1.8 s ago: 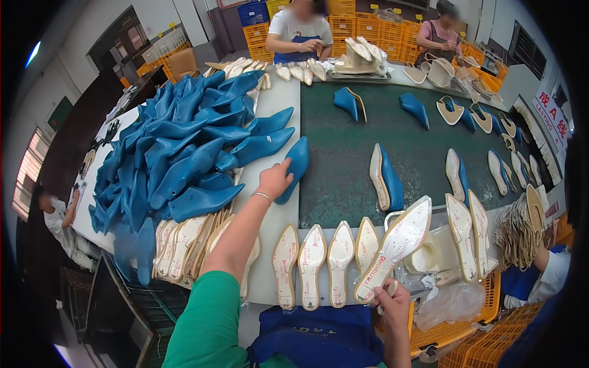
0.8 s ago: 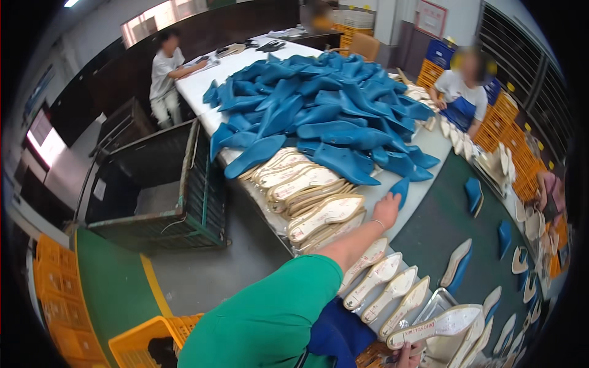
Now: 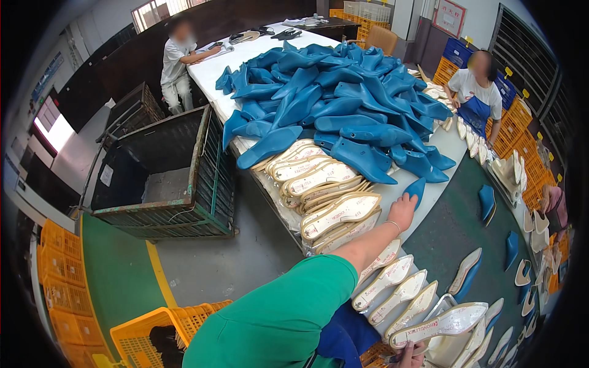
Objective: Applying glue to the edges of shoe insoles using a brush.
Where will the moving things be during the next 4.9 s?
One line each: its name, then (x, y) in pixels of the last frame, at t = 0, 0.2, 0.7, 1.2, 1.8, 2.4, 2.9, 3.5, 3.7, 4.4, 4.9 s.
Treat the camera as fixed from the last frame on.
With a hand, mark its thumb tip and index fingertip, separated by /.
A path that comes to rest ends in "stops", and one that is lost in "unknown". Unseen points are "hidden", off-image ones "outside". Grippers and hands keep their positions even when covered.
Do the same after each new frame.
blue shoe last: (413, 195) (414, 195) (414, 195) (414, 196) (413, 195) (413, 195) (414, 193) (406, 198) (421, 208) (431, 229) (429, 223)
white pointed insole: (442, 325) (441, 324) (440, 321) (439, 322) (438, 321) (438, 321) (437, 318) (436, 322) (437, 325) (437, 337) (449, 302)
glue brush: (419, 351) (418, 350) (417, 348) (415, 350) (416, 348) (416, 347) (415, 345) (407, 350) (407, 352) (408, 360) (426, 331)
left hand: (409, 210)/(412, 200) (409, 210)/(412, 200) (409, 209)/(413, 202) (409, 210)/(412, 201) (409, 209)/(413, 201) (409, 209)/(413, 201) (409, 207)/(413, 199) (405, 209)/(408, 189) (421, 218)/(425, 199) (425, 247)/(436, 235) (427, 241)/(436, 229)
right hand: (409, 343)/(411, 342) (407, 343)/(408, 344) (406, 341)/(408, 341) (406, 341)/(406, 342) (404, 341)/(404, 343) (404, 340)/(403, 343) (406, 337)/(404, 341) (401, 340)/(403, 336) (402, 343)/(404, 339) (405, 350)/(408, 346) (419, 323)/(421, 317)

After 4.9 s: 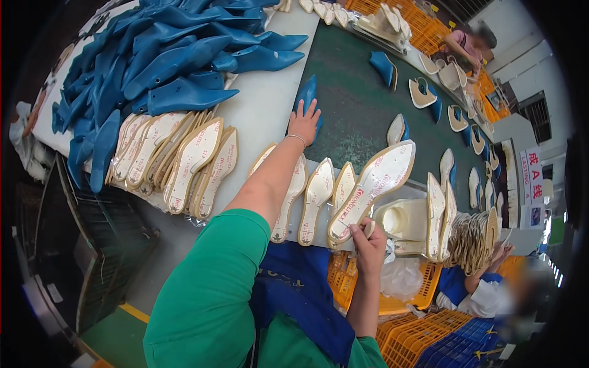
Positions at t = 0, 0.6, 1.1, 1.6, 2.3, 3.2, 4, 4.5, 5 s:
blue shoe last: (307, 108) (320, 117) stops
white pointed insole: (374, 187) (316, 100) (302, 104) (310, 123) stops
glue brush: (368, 230) (322, 118) (305, 118) (328, 170) (345, 226) (323, 235) (347, 203) (359, 216) (382, 240)
left hand: (314, 127)/(319, 110) (248, 199)/(251, 182) (255, 228)/(244, 202) (257, 227)/(246, 199) (247, 224)/(239, 205) (200, 294)/(191, 287) (221, 309)/(217, 304) (215, 311)/(213, 306) (209, 313)/(207, 309)
right hand: (353, 226)/(351, 218) (313, 125)/(317, 126) (305, 124)/(311, 121) (317, 168)/(315, 173) (361, 218)/(349, 221) (310, 248)/(326, 221) (311, 224)/(347, 189) (373, 233)/(464, 209) (294, 230)/(399, 209)

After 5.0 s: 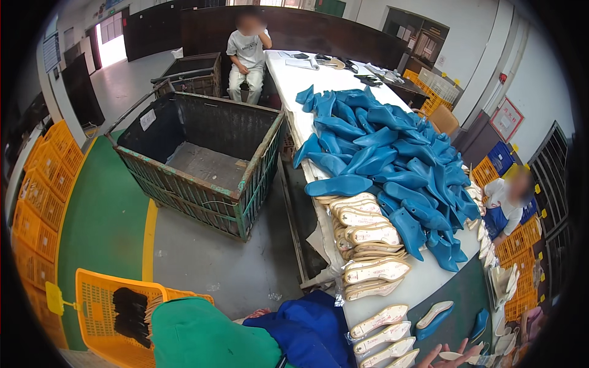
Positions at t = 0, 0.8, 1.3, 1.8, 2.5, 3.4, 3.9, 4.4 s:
glue brush: (465, 358) (456, 356) hidden hidden hidden outside outside outside
left hand: (210, 313)/(211, 310) (220, 331)/(220, 327) (228, 333)/(226, 330) (256, 314)/(256, 312) (266, 314)/(264, 317) (292, 279)/(295, 282) (361, 273)/(366, 259) (356, 271)/(362, 260)
right hand: (442, 342)/(476, 350) (440, 350)/(469, 344) outside outside (452, 345)/(482, 337) outside outside outside

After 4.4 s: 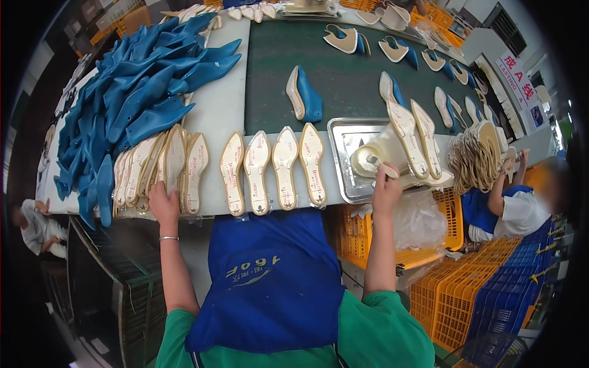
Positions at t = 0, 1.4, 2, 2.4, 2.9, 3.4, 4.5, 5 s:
glue brush: (383, 167) (318, 179) (332, 148) (327, 147) (340, 150) (332, 157) (304, 192) (287, 189)
white pointed insole: (172, 161) (278, 201) (279, 203) (277, 204) (277, 204) (277, 204) (267, 199) (266, 202)
left hand: (175, 193)/(164, 186) (269, 224)/(277, 205) (266, 227)/(276, 210) (264, 228)/(274, 212) (261, 229)/(273, 213) (261, 228)/(273, 208) (256, 213)/(265, 198) (252, 209)/(263, 196)
right hand: (383, 167)/(384, 165) (310, 178)/(309, 174) (329, 149)/(327, 147) (321, 147)/(322, 145) (335, 149)/(334, 150) (330, 155)/(328, 155) (302, 191)/(300, 189) (281, 191)/(281, 186)

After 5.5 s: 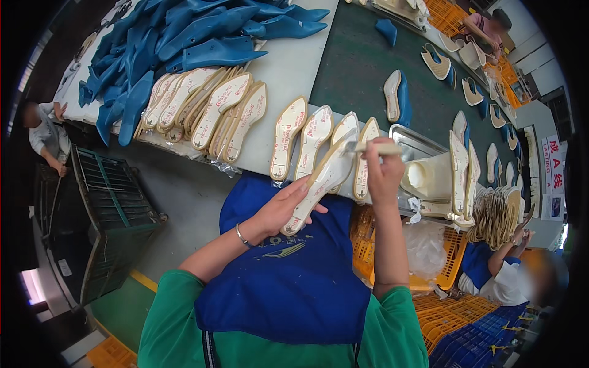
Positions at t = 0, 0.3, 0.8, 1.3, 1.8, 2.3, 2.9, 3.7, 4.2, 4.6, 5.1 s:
glue brush: (374, 147) (394, 144) (408, 148) (314, 180) (343, 177) (373, 196) (387, 200) (371, 184) (283, 148) (273, 160) (274, 159)
white pointed insole: (321, 182) (320, 174) (312, 169) (297, 137) (333, 134) (372, 161) (390, 167) (360, 152) (268, 130) (261, 128) (260, 126)
white pointed insole: (246, 121) (246, 121) (246, 121) (246, 121) (246, 121) (246, 121) (250, 108) (203, 128) (180, 140) (189, 145) (203, 145)
left hand: (307, 185)/(318, 177) (301, 184)/(313, 174) (291, 177)/(306, 168) (275, 150)/(297, 140) (276, 160)/(277, 142) (239, 143)/(233, 123) (242, 138)/(239, 125) (204, 147)/(206, 125) (181, 161)/(182, 139) (190, 167)/(190, 145) (203, 169)/(204, 145)
right hand: (366, 146)/(368, 145) (393, 140)/(390, 143) (412, 145)/(407, 144) (302, 184)/(298, 180) (326, 180)/(324, 176) (361, 195)/(359, 191) (377, 197)/(375, 193) (358, 183)/(357, 182) (273, 154)/(273, 154) (262, 152)/(264, 152) (263, 158)/(262, 152)

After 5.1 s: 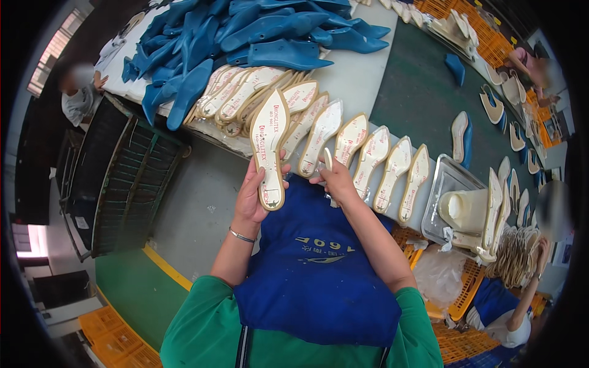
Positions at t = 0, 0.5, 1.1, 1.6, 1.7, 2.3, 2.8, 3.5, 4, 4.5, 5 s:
glue brush: (329, 169) (464, 224) (464, 214) (468, 227) (463, 219) (444, 176) (450, 159) (430, 157) (401, 151) (367, 151) (351, 171)
white pointed insole: (270, 146) (349, 177) (382, 188) (381, 189) (381, 189) (375, 193) (373, 187) (357, 179) (336, 161) (319, 152) (315, 152)
left hand: (265, 170)/(266, 145) (327, 207)/(337, 175) (356, 213)/(365, 186) (356, 214)/(368, 187) (357, 214)/(367, 185) (346, 220)/(360, 190) (340, 217)/(355, 188) (323, 214)/(340, 180) (312, 202)/(324, 165) (308, 186)/(313, 148) (306, 185)/(310, 146)
right hand: (320, 167)/(318, 161) (463, 216)/(456, 215) (463, 210)/(461, 211) (470, 222)/(464, 221) (468, 218)/(463, 214) (432, 174)/(433, 171) (444, 154)/(442, 154) (421, 154)/(422, 153) (390, 149)/(390, 149) (356, 148)/(358, 147) (343, 163)/(344, 164)

